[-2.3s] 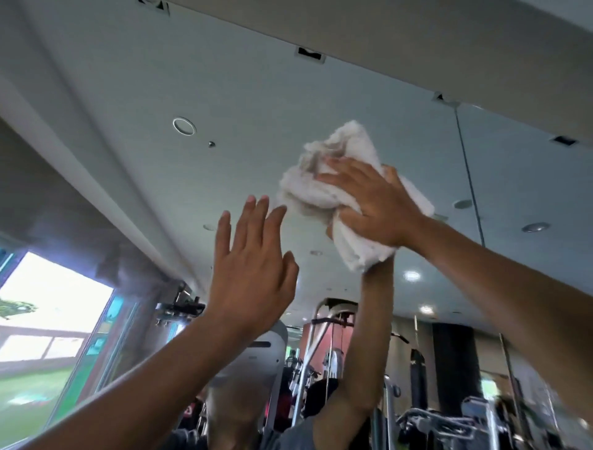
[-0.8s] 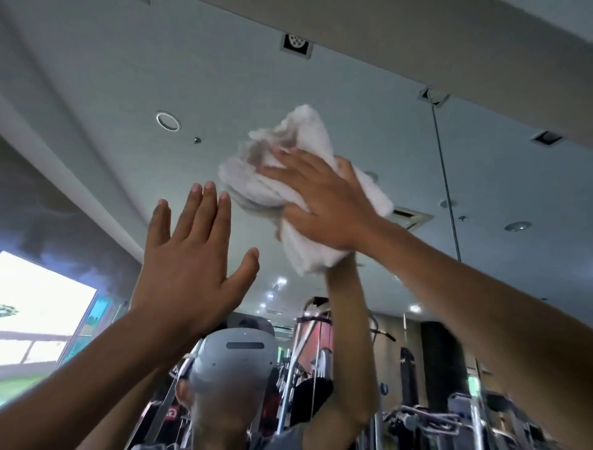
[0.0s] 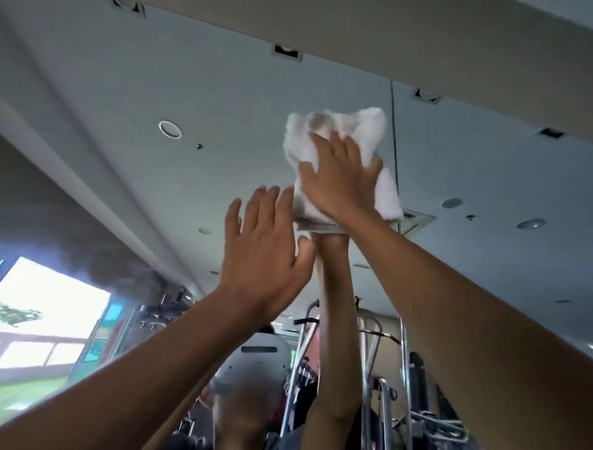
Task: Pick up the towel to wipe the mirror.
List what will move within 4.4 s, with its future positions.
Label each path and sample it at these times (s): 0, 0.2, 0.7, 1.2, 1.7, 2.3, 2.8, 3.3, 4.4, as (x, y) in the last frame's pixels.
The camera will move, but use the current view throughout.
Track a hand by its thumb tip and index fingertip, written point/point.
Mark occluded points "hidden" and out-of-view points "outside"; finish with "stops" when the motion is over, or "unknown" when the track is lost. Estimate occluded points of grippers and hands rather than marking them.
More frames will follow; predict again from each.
white towel: (342, 169) (351, 199) (375, 189) (383, 241) (361, 298) (353, 239) (321, 243) (300, 236) (217, 216)
left hand: (305, 234)/(287, 189) (304, 254)/(277, 197) (307, 261)/(283, 206) (298, 284)/(274, 226) (243, 283)/(222, 223) (190, 286)/(195, 230) (176, 269)/(167, 215) (174, 269)/(167, 214) (27, 273)/(53, 215)
right hand: (302, 160)/(311, 133) (334, 215)/(311, 177) (360, 199)/(336, 165) (359, 266)/(332, 225) (327, 330)/(311, 268) (329, 248)/(329, 197) (302, 262)/(284, 212) (280, 259)/(260, 213) (194, 242)/(182, 195)

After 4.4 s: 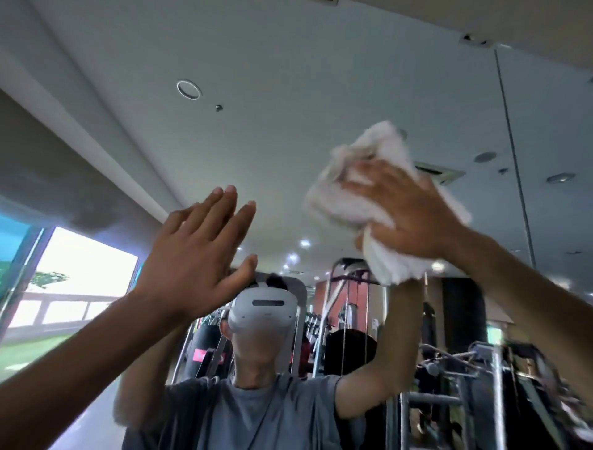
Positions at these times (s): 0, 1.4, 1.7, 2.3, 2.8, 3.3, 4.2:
white towel: (385, 201) (275, 170) (328, 153) (317, 152) (297, 147) (237, 141) (177, 126)
left hand: (251, 255)/(244, 204) (193, 245)/(184, 192) (192, 243)/(184, 191) (185, 253)/(180, 200) (107, 212)/(111, 164) (61, 223)/(69, 173) (50, 218)/(53, 169)
right hand: (366, 224)/(343, 182) (235, 182)/(244, 138) (298, 154)/(301, 116) (273, 143)/(296, 110) (257, 137)/(278, 106) (195, 136)/(218, 102) (145, 134)/(155, 95)

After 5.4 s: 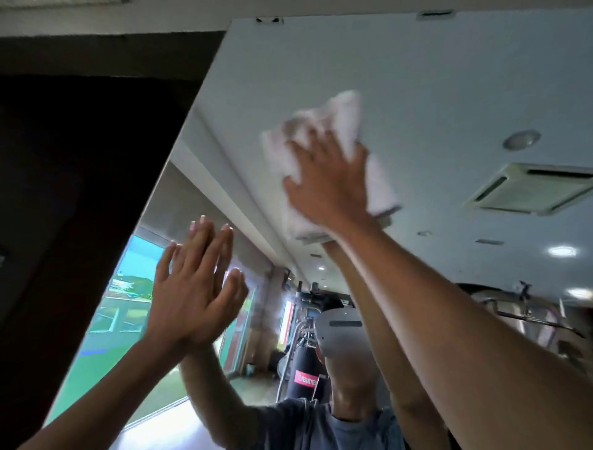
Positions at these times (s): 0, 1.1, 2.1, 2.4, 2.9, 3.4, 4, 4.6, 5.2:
white towel: (328, 167) (252, 182) (156, 205) (200, 206) (174, 263) (249, 287) (303, 268) (340, 254) (279, 298)
left hand: (237, 264)/(226, 225) (194, 273)/(203, 236) (155, 290)/(149, 250) (135, 319)/(132, 279) (123, 351)/(122, 307) (147, 350)/(127, 301) (210, 366)/(202, 308) (208, 367)/(198, 309) (204, 370)/(197, 313)
right hand: (287, 177)/(291, 139) (215, 196)/(210, 162) (125, 228)/(112, 214) (167, 218)/(165, 180) (140, 285)/(141, 245) (217, 316)/(212, 264) (293, 299)/(275, 252) (302, 255)/(321, 210) (250, 331)/(244, 272)

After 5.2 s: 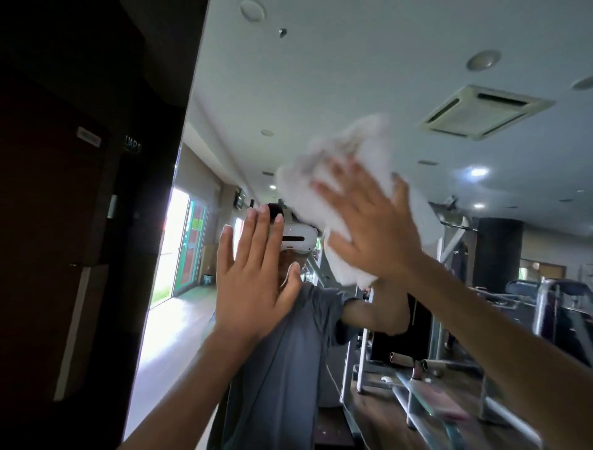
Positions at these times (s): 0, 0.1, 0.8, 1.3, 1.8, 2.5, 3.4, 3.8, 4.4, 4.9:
white towel: (357, 198) (362, 217) (499, 171) (499, 171) (516, 180) (480, 230) outside outside outside outside
left hand: (290, 260)/(272, 214) (290, 260)/(272, 215) (403, 258)/(378, 216) (411, 260)/(384, 215) (410, 259)/(384, 217) (414, 261)/(384, 218) (565, 282)/(535, 240) (561, 282)/(536, 238) (562, 283)/(531, 240) (576, 282)/(538, 240)
right hand: (328, 227)/(318, 176) (352, 249)/(322, 210) (461, 183)/(467, 135) (459, 189)/(466, 142) (472, 191)/(484, 146) (468, 265)/(442, 222) (590, 258)/(585, 210) outside outside/(579, 256) outside

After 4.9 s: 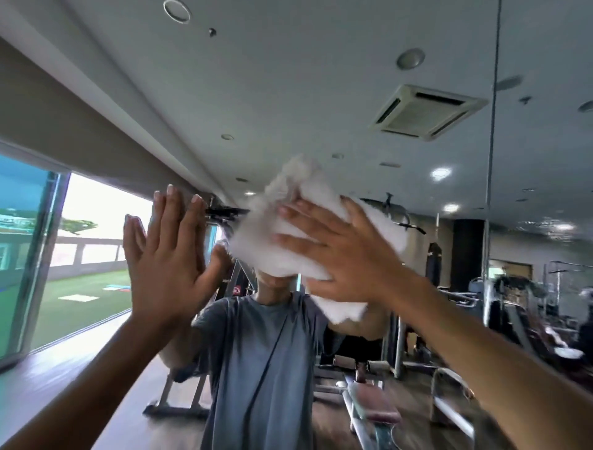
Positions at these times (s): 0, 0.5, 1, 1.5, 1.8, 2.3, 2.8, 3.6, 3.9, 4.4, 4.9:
white towel: (317, 239) (414, 236) (434, 255) (441, 292) (436, 277) (400, 308) (412, 311) (432, 269) (431, 322) (391, 321) (359, 336)
left hand: (218, 241)/(193, 198) (336, 249)/(324, 223) (345, 256)/(333, 211) (343, 290)/(335, 243) (339, 296)/(330, 251) (342, 300)/(329, 255) (338, 300)/(329, 256) (334, 300)/(318, 254) (307, 297)/(303, 257) (246, 295)/(243, 250) (247, 296)/(242, 251)
right hand: (303, 275)/(277, 226) (393, 265)/(377, 217) (413, 278)/(404, 230) (414, 314)/(412, 264) (393, 281)/(414, 237) (365, 330)/(371, 278) (376, 330)/(382, 280) (387, 262)/(415, 224) (399, 347)/(398, 291) (358, 345)/(356, 287) (328, 364)/(326, 306)

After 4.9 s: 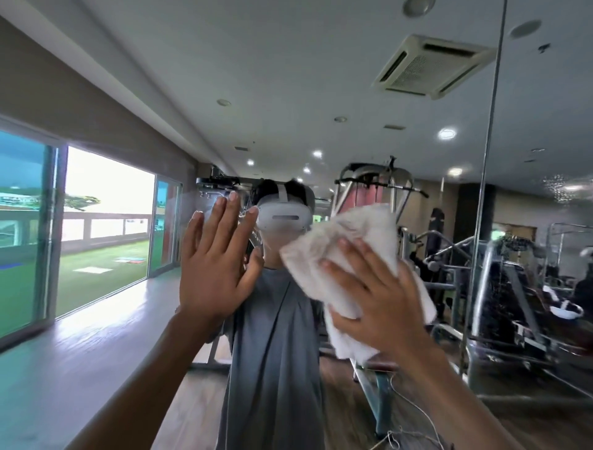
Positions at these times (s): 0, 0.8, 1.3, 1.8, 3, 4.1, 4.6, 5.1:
white towel: (358, 278) (337, 201) (300, 212) (260, 224) (203, 210) (86, 197) (46, 233) (28, 241)
left hand: (253, 246)/(247, 204) (245, 244)/(230, 202) (134, 251)/(123, 208) (75, 263)/(75, 222) (70, 265)/(60, 222) outside outside outside
right hand: (329, 304)/(327, 253) (293, 195)/(323, 158) (258, 207)/(285, 168) (226, 231)/(245, 183) (156, 220)/(184, 170) (54, 221)/(54, 162) (10, 257)/(24, 197) outside

